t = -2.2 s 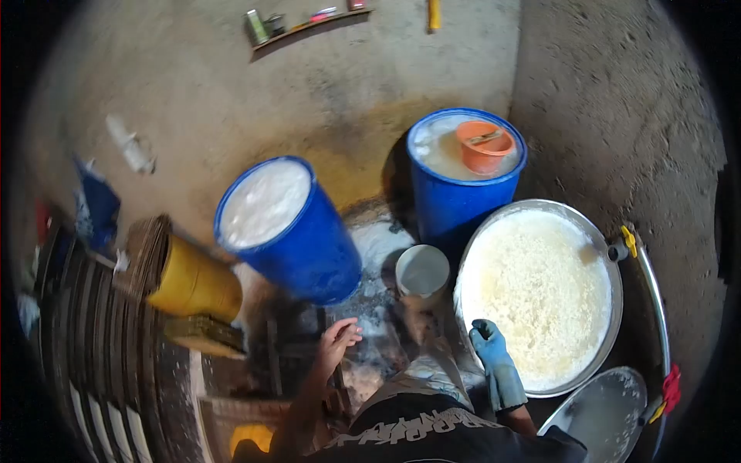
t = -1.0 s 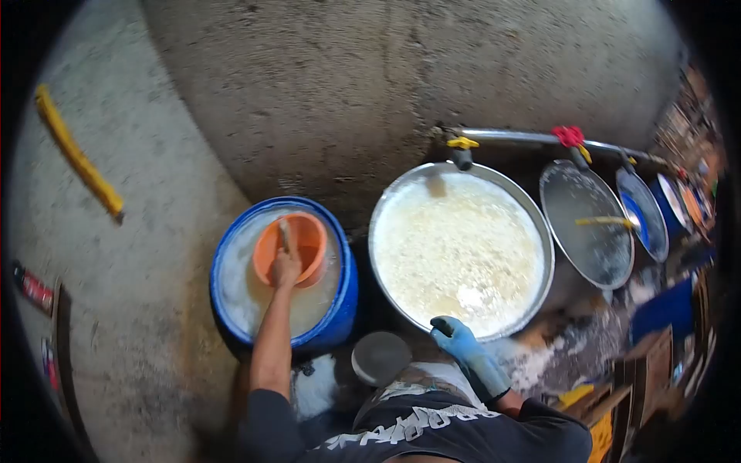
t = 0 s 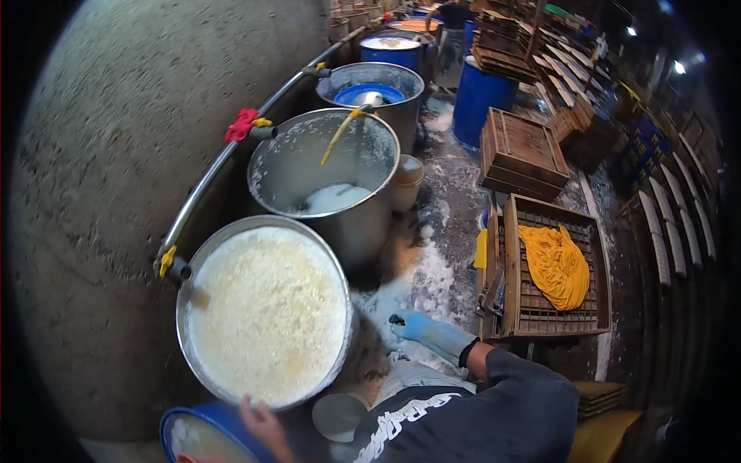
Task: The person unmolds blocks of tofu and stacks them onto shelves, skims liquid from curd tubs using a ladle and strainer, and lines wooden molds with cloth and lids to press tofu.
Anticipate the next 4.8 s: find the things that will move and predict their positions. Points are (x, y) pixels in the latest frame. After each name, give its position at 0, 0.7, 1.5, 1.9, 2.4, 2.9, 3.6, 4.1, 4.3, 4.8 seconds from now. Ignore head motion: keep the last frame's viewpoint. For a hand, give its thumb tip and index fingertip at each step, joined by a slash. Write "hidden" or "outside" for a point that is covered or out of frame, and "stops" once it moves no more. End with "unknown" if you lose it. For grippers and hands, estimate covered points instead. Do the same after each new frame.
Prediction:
left hand: (260, 406)/(246, 398) (453, 313)/(457, 304) (547, 342)/(548, 330) (548, 339)/(541, 331) (548, 339)/(546, 333) (584, 336)/(582, 326) (589, 312)/(580, 318) (589, 312)/(578, 315) unknown
right hand: (394, 328)/(393, 321) (491, 413)/(494, 414) outside outside outside (637, 414)/(639, 411) (649, 365)/(649, 362) (659, 311)/(659, 307) unknown

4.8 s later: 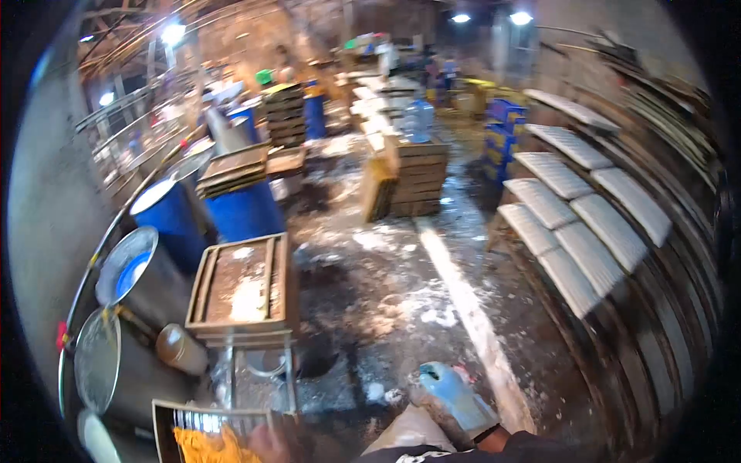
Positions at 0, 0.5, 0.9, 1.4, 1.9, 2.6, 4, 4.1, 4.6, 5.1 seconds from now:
light wooden press lid with two battens: (240, 282) (240, 282) (240, 282) (236, 284) (239, 285) (220, 277) outside stops
yellow lining cloth: hidden hidden hidden hidden hidden hidden (223, 280) (223, 280) (223, 265) (217, 266)
left hand: (275, 427)/(273, 423) (301, 357)/(294, 358) (260, 318)/(256, 322) (264, 290)/(256, 292) (263, 292)/(257, 293) (230, 319)/(240, 324) (342, 417)/(347, 415) (310, 404)/(314, 403) (252, 287)/(242, 290) (243, 296)/(235, 304)
right hand: (425, 377)/(425, 369) (357, 273)/(356, 267) (281, 265)/(282, 264) (267, 251)/(262, 248) (268, 249)/(265, 247) (242, 229)/(238, 222) (247, 370)/(240, 374) (250, 335)/(246, 337) (264, 269)/(264, 270) (229, 256)/(227, 256)

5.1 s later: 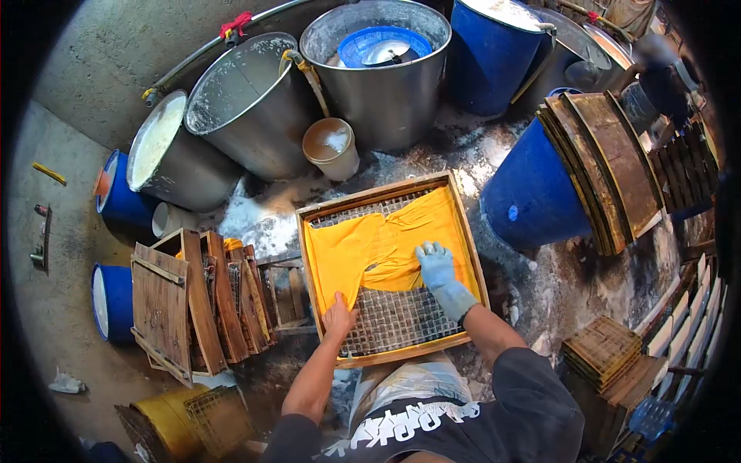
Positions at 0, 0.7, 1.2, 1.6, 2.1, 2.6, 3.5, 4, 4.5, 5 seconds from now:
gray grid mesh mat: (390, 289) (390, 289) (390, 289) (390, 289) (390, 289) (385, 276) (176, 309) (154, 310) stops
yellow lining cloth: (388, 249) (389, 274) (389, 273) (391, 272) (391, 273) (385, 274) (385, 274) (385, 274) (387, 278) (394, 273)
left hand: (351, 307)/(337, 296) (313, 289)/(312, 290) (344, 348)/(350, 351) (346, 344)/(351, 346) (346, 344)/(352, 348) (343, 347)/(345, 352) (172, 396)/(172, 391) (260, 416)/(264, 414) (313, 316)/(309, 307) (326, 292)/(322, 282)
right hand: (422, 256)/(420, 251) (502, 292)/(503, 291) (492, 290)/(493, 289) (492, 289)/(493, 289) (492, 290)/(494, 291) (492, 291)/(495, 289) (196, 330)/(202, 325) (248, 373)/(252, 369) (431, 269)/(436, 264) (466, 262)/(462, 259)

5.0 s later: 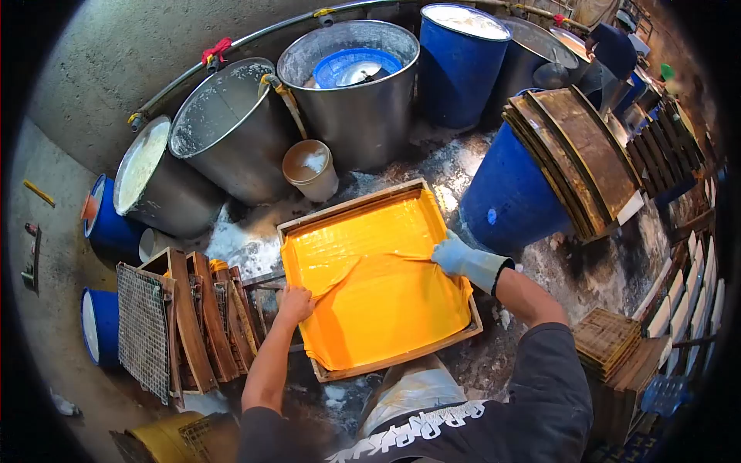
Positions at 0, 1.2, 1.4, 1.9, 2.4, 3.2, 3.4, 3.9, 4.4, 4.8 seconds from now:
yellow lining cloth: (377, 281) (373, 270) (369, 265) (356, 191) (374, 278) (394, 277) (384, 278) stops
dark brown wooden board with two battens: (585, 150) (585, 150) (585, 150) (585, 150) (585, 150) (585, 150) (585, 150) (593, 154) (571, 175) (537, 224)
left hand: (311, 302)/(306, 294) (304, 308)/(299, 301) (296, 293)/(294, 294) (233, 184)/(231, 182) (280, 288)/(286, 292) (278, 369)/(280, 370) (289, 383)/(289, 382) (321, 367)/(321, 362) (552, 228)/(549, 230) (471, 259)/(474, 271)
right hand: (446, 261)/(442, 259) (447, 255)/(448, 255) (453, 233)/(451, 231) (436, 87)/(436, 83) (446, 235)/(443, 232) (502, 267)/(500, 268) (486, 310)/(486, 305) (620, 235)/(610, 239) (557, 266)/(546, 270) (621, 271)/(605, 272)

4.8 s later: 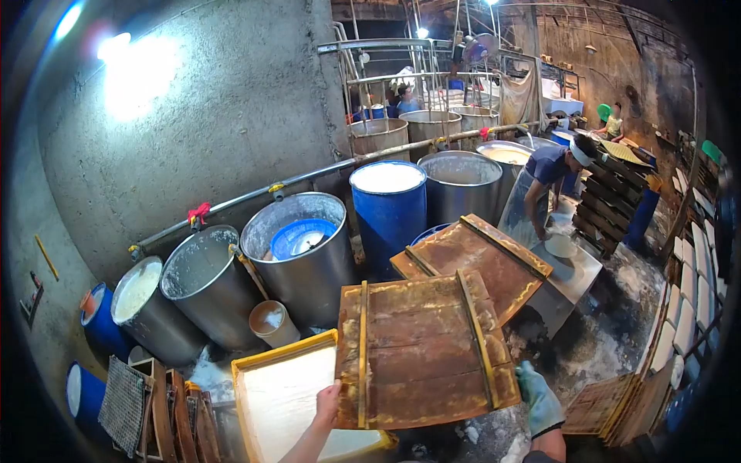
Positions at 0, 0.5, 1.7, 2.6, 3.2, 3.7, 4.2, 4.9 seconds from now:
yellow lining cloth: (295, 399) (295, 399) (295, 399) (295, 399) (295, 399) (321, 398) (361, 389) (328, 392)
dark brown wooden board with two battens: (423, 350) (322, 414) (301, 406) (295, 404) (302, 400) (314, 407) (314, 407) (287, 403)
left hand: (341, 383)/(345, 392) (247, 444)/(253, 458) (260, 397)/(242, 387) (262, 406)/(246, 395) (271, 424)/(255, 412) (332, 352)/(329, 339) (356, 329)/(351, 330) (252, 426)/(243, 428)
right hand: (507, 367)/(491, 373) (392, 419)/(398, 424) (315, 384)/(314, 365) (309, 394)/(306, 377) (319, 411)/(316, 399) (390, 426)/(388, 414) (403, 437)/(399, 431) (345, 395)/(365, 386)

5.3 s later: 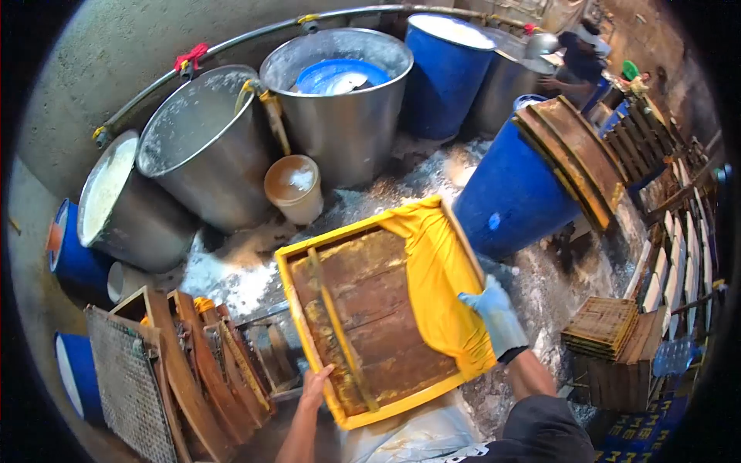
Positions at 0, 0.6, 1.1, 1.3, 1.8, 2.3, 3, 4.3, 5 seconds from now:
yellow lining cloth: (434, 289) (335, 344) (469, 230) (469, 245) (464, 241) (456, 249) (437, 227) (413, 217) (413, 217)
slatted wooden tofu mold: (384, 310) (263, 370) (434, 291) (414, 309) stops
dark brown wooden board with two battens: (370, 318) (273, 377) hidden hidden hidden hidden hidden hidden hidden
left hand: (332, 367)/(331, 365) (229, 444)/(216, 440) (430, 423)/(437, 423) (436, 399)/(448, 390) (386, 422)/(406, 414) (347, 437)/(352, 439) (319, 399)/(314, 395) (325, 341)/(331, 344) (328, 332)/(339, 338)
right hand: (461, 299)/(487, 280) (360, 352)/(372, 336) (486, 361)/(475, 352) (471, 360)/(467, 356) (518, 375)/(512, 374) (541, 351)/(534, 362) (504, 288)/(506, 273) (528, 300)/(532, 300) (508, 280)/(503, 282)

